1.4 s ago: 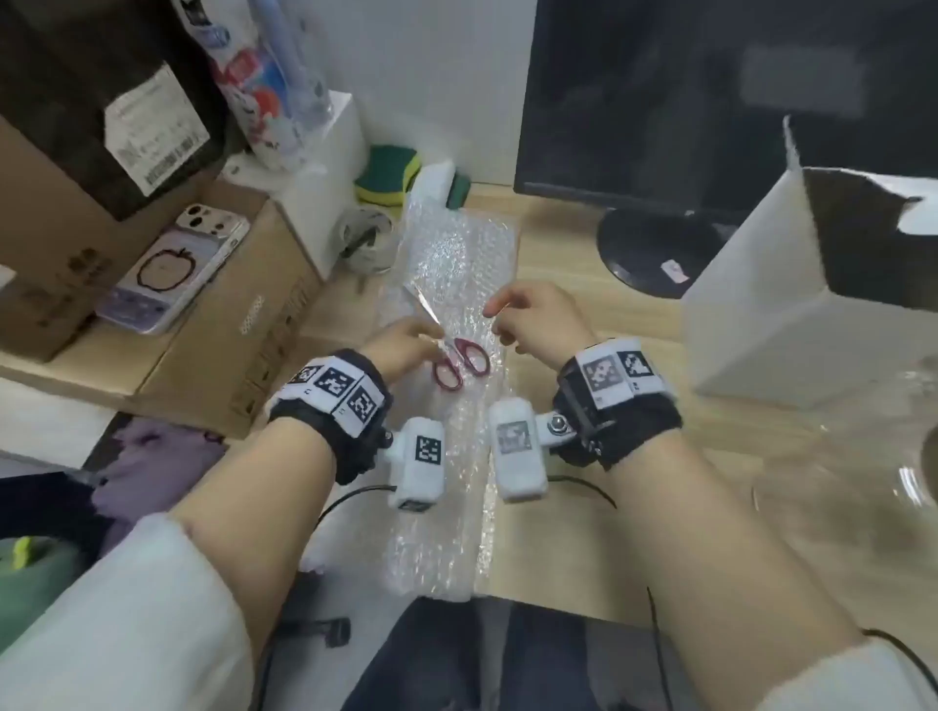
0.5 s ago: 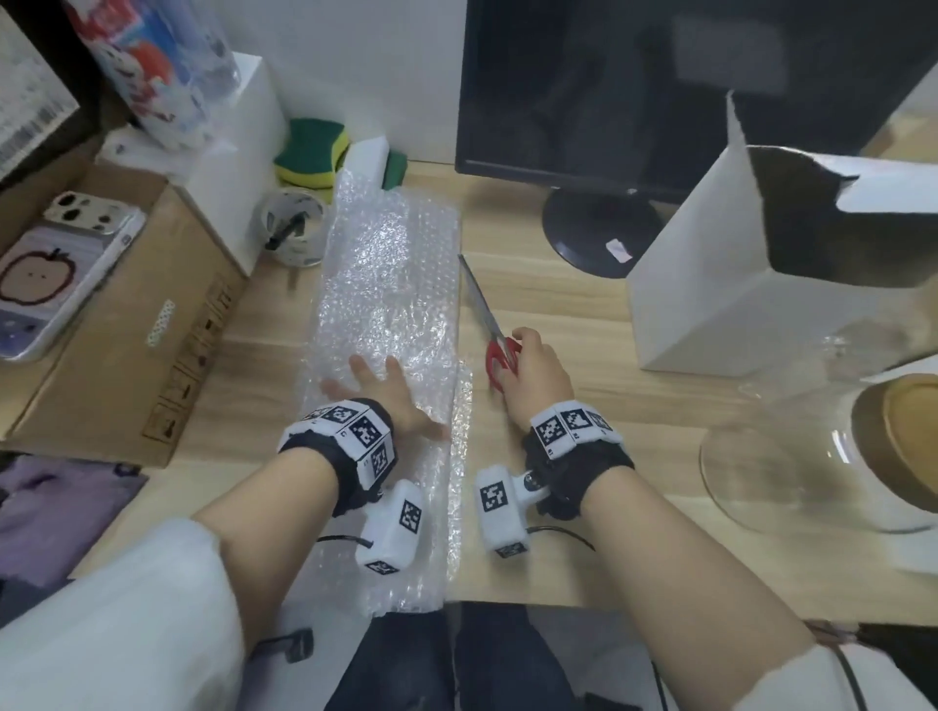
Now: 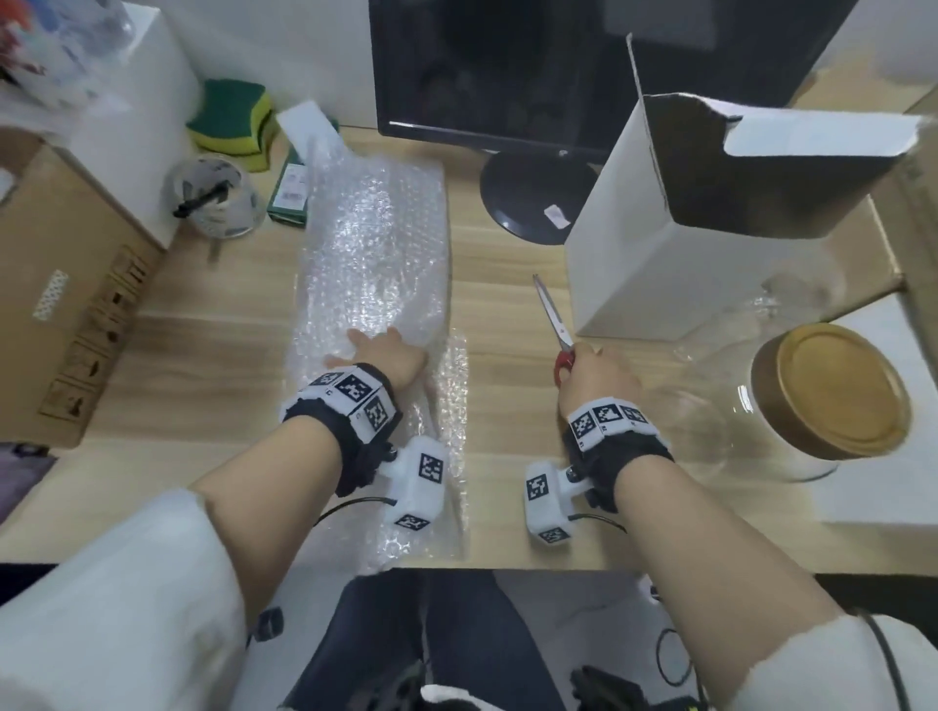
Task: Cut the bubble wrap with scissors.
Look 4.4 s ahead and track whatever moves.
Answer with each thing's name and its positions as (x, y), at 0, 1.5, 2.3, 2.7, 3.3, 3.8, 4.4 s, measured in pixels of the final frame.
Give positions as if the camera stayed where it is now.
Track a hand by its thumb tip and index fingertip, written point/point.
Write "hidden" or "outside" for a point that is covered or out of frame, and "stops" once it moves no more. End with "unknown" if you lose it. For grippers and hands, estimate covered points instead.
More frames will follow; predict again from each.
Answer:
red-handled scissors: (561, 331) (571, 336) (571, 336) (571, 336) (570, 332) (561, 351) (525, 380)
large bubble wrap sheet: (374, 337) (370, 362) (332, 359) (315, 359) (318, 352) (307, 345) (299, 337)
left hand: (413, 361)/(388, 341) (258, 326)/(290, 283) unknown
right hand: (570, 367)/(575, 361) (450, 429)/(432, 364) (472, 411)/(447, 367) (468, 399)/(448, 365) (586, 356)/(581, 352) (568, 367)/(581, 349) (502, 411)/(522, 416)

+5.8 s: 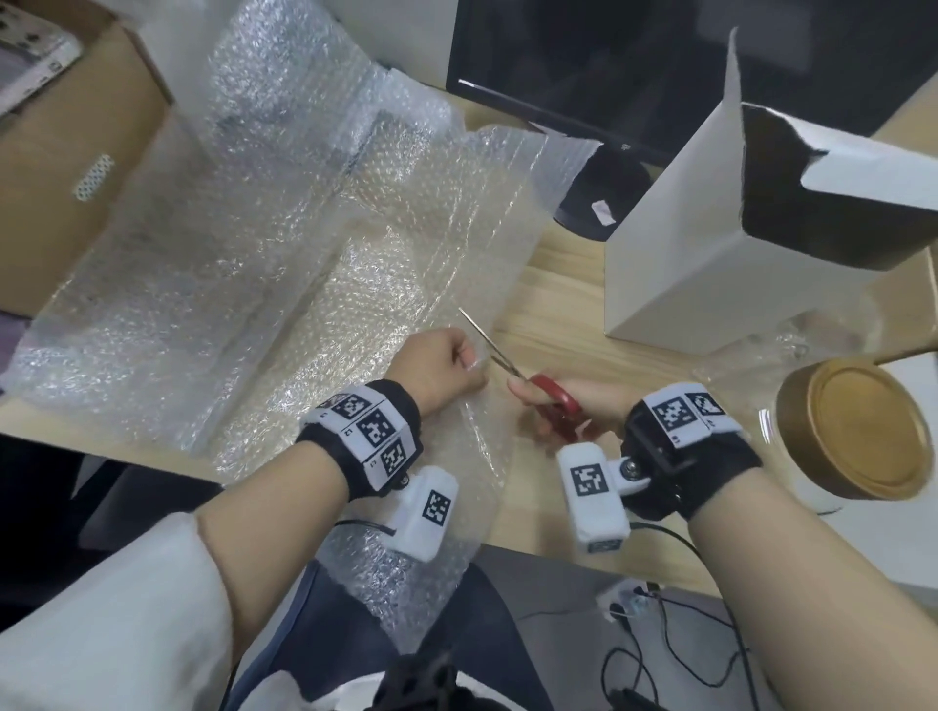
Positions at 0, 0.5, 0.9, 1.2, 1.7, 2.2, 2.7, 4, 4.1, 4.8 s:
red-handled scissors: (520, 375) (490, 355) (485, 351) (488, 344) (460, 326) (435, 326) (426, 323) (392, 309) (384, 300) (395, 288)
large bubble wrap sheet: (337, 271) (332, 285) (325, 284) (336, 283) (326, 274) (306, 292) (326, 301) (321, 316) (318, 314) (347, 315)
left hand: (485, 370)/(472, 366) (484, 390)/(473, 382) (471, 390)/(465, 380) (471, 399)/(467, 385) (462, 402)/(457, 386) (446, 424)/(446, 409) (436, 318)/(427, 358) (417, 384)/(406, 373) (429, 383)/(417, 369) (454, 388)/(468, 382)
right hand: (501, 385)/(525, 426) (479, 364)/(505, 389) (471, 351)/(505, 395) (478, 345)/(511, 382) (456, 325)/(491, 361) (440, 330)/(479, 349) (430, 314)/(453, 364) (393, 308)/(434, 351) (382, 303)/(430, 346) (388, 288)/(439, 329)

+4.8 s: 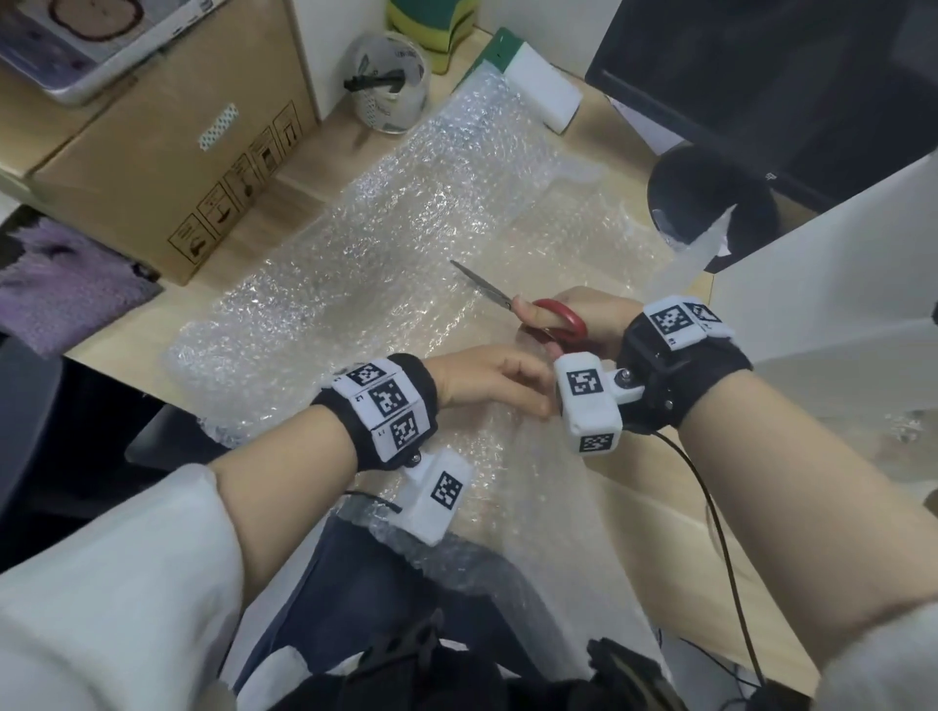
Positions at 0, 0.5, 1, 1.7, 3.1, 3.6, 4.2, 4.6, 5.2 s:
red-handled scissors: (516, 305) (618, 209) (584, 357) (558, 354) (380, 586) (380, 539) (389, 509) (389, 462) (397, 399)
large bubble wrap sheet: (447, 315) (475, 312) (502, 311) (461, 276) (437, 340) (447, 325) (445, 327) (431, 315) (423, 312)
left hand: (547, 416)/(557, 408) (486, 413)/(523, 333) (488, 295)/(501, 282) (416, 325)/(397, 246) (371, 470)/(365, 478) (395, 466)/(393, 472) (382, 475)/(388, 486) (366, 478)/(381, 473) (358, 495)/(366, 497)
right hand: (502, 299)/(546, 353) (615, 212)/(598, 264) (553, 361)/(551, 379) (508, 354)/(544, 366) (379, 582)/(340, 594) (371, 544)/(338, 562) (387, 487)/(357, 528) (383, 437)/(364, 486) (385, 376)/(369, 425)

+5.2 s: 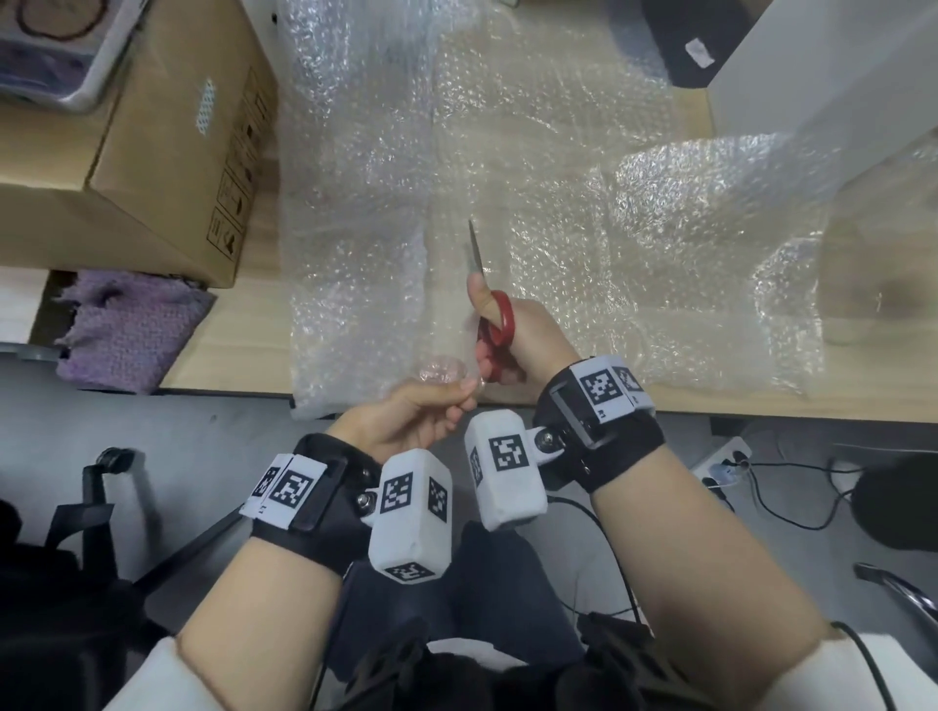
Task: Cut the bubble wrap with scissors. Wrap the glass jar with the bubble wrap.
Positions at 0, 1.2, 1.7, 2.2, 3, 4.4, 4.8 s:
red-handled scissors: (484, 290) (459, 204) (453, 190) (519, 185) (607, 118) stops
large bubble wrap sheet: (476, 198) (427, 183) (415, 189) (427, 198) (387, 153) stops
smaller bubble wrap piece: hidden hidden hidden hidden (609, 322) (672, 253) (672, 253)
glass jar with wooden lid: (887, 264) (887, 264) (887, 264) (887, 264) (887, 264) (887, 264) (931, 254)
left hand: (487, 385)/(490, 392) (389, 397)/(394, 416) (386, 361)/(382, 404) (419, 235)/(454, 353) (512, 255)/(476, 251) (722, 190)/(715, 120) outside
right hand: (465, 272)/(467, 327) (421, 174)/(437, 230) (422, 163)/(434, 219) (525, 176)/(530, 229) (637, 150)/(627, 130) (804, 195)/(835, 130) outside

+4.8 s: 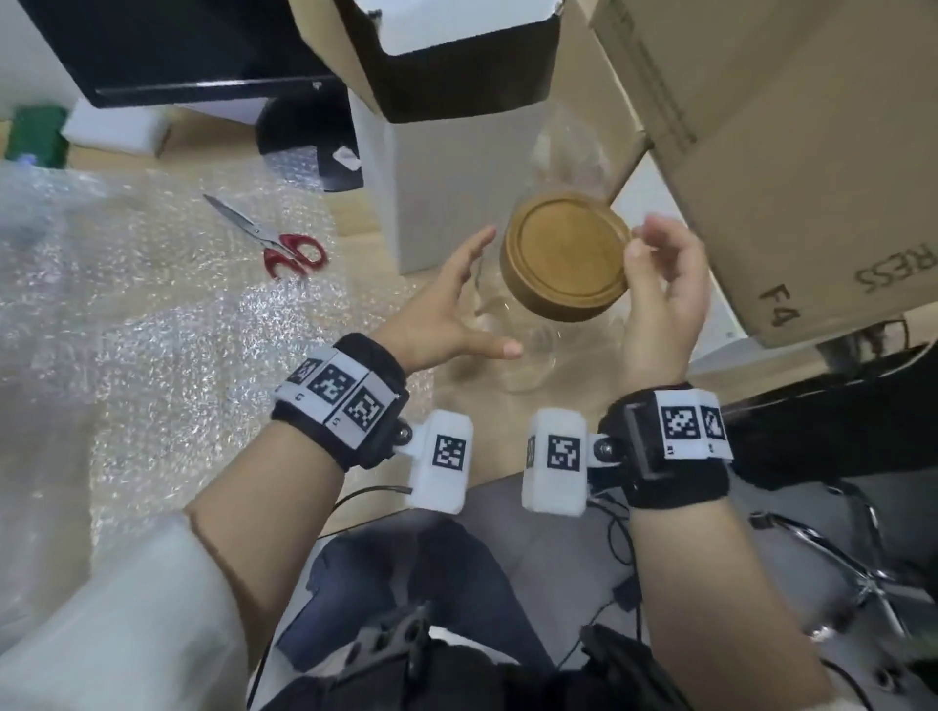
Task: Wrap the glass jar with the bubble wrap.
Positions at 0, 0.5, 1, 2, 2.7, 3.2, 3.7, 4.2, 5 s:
smaller bubble wrap piece: (242, 410) (242, 410) (242, 410) (266, 413) (158, 454) (112, 430) (69, 415) (19, 420) (71, 314)
glass jar with wooden lid: (548, 301) (517, 280) (394, 351) (390, 354) (304, 369) (255, 379) (259, 363) (236, 368) (343, 312)
left hand: (526, 348)/(489, 231) (523, 316)/(466, 219) (287, 295)/(315, 331) (348, 363)/(296, 266) (126, 435)/(130, 346) outside/(28, 344) (42, 428)/(4, 386) outside/(41, 399) outside/(99, 294)
right hand: (634, 236)/(635, 214) (623, 193)/(560, 204) (325, 322)/(380, 261) (397, 311)/(424, 310) (240, 369)/(227, 344) (49, 390)/(24, 357) (31, 341)/(71, 261) (91, 315)/(37, 397) (108, 275)/(190, 281)

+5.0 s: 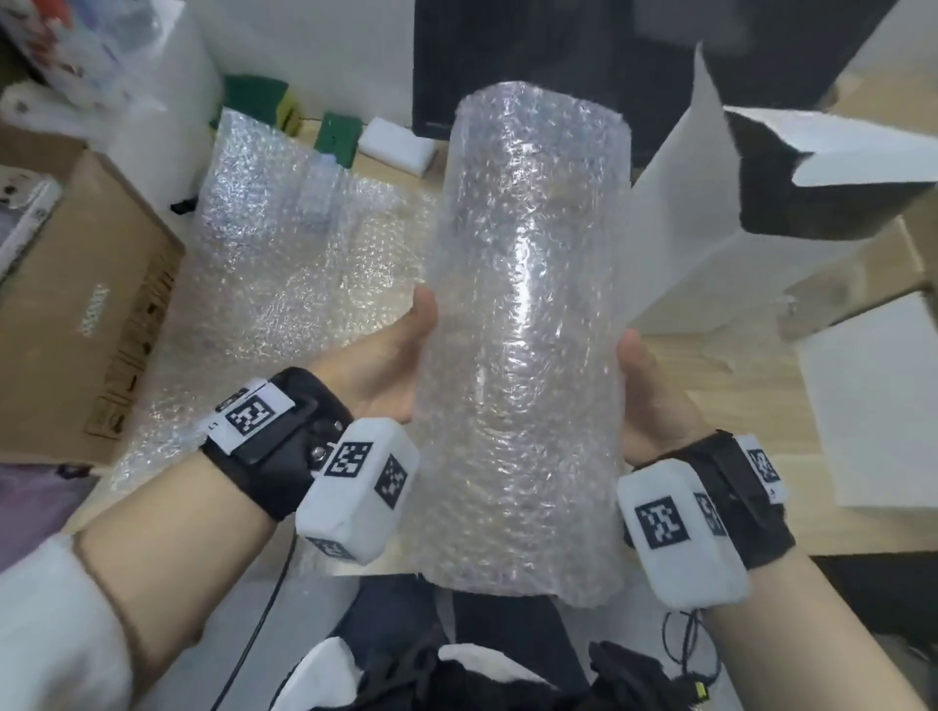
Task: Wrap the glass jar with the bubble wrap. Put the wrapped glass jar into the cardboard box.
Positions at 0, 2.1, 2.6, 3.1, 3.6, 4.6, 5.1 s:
smaller bubble wrap piece: (525, 344) outside outside outside outside outside outside
glass jar with wooden lid: (525, 344) outside outside outside outside outside (936, 161)
left hand: (464, 292)/(530, 328) outside outside/(885, 4) outside outside (915, 220)/(901, 96) (883, 230)/(862, 127)
right hand: (599, 330)/(530, 317) (797, 281)/(811, 256) outside/(934, 116) (923, 199)/outside (917, 241)/(919, 167) outside outside

